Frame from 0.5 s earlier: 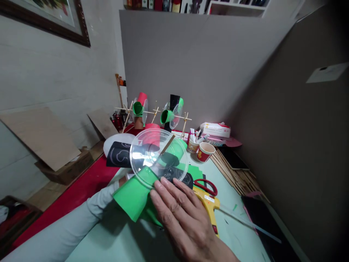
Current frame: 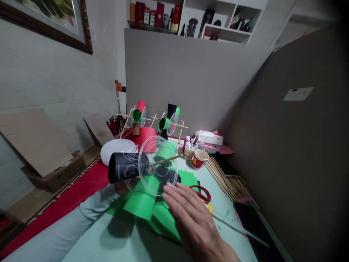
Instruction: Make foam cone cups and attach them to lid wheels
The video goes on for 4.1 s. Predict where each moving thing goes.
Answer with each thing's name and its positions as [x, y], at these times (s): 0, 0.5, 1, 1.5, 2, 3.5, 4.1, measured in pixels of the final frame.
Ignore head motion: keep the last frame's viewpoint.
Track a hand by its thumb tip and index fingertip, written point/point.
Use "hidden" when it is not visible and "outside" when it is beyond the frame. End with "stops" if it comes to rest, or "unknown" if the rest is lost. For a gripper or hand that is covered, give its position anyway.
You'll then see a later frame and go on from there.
lid wheel with red, green and black foam cups on a skewer: [148, 171] [159, 173] [181, 160] [189, 160] [185, 158] [185, 159] [180, 97]
right hand: [180, 211]/[163, 196] [179, 173]/[177, 183] [197, 166]/[192, 171] [201, 166]/[195, 170] [202, 166]/[196, 167] [204, 167]/[199, 166] [191, 98]/[189, 104]

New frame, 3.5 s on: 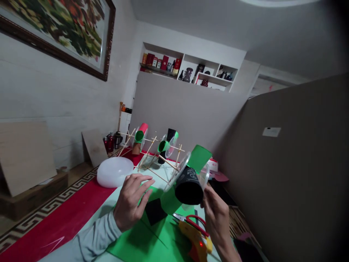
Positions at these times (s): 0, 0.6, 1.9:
lid wheel with red, green and black foam cups on a skewer: [184, 182] [182, 126] [178, 113]
left hand: [148, 189]/[156, 182] [131, 182]/[139, 183] [134, 127]/[133, 119]
right hand: [202, 191]/[197, 190] [190, 128]/[189, 132] [188, 117]/[186, 120]

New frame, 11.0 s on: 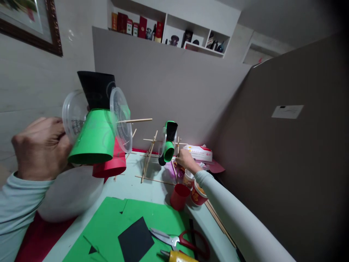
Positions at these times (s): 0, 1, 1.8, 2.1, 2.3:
lid wheel with red, green and black foam cups on a skewer: [99, 124] [133, 109] [148, 118] [147, 121] [146, 121]
green and black cup wheel on a stick stand: [168, 144] [159, 145] stops
left hand: [74, 132]/[69, 140] [101, 105]/[107, 106] [123, 114]/[127, 116] [122, 116]/[126, 119] [116, 115]/[121, 115]
right hand: [173, 158]/[175, 155] [172, 110]/[169, 100] [167, 113]/[166, 112] [160, 118]/[162, 123] [161, 117]/[163, 124]

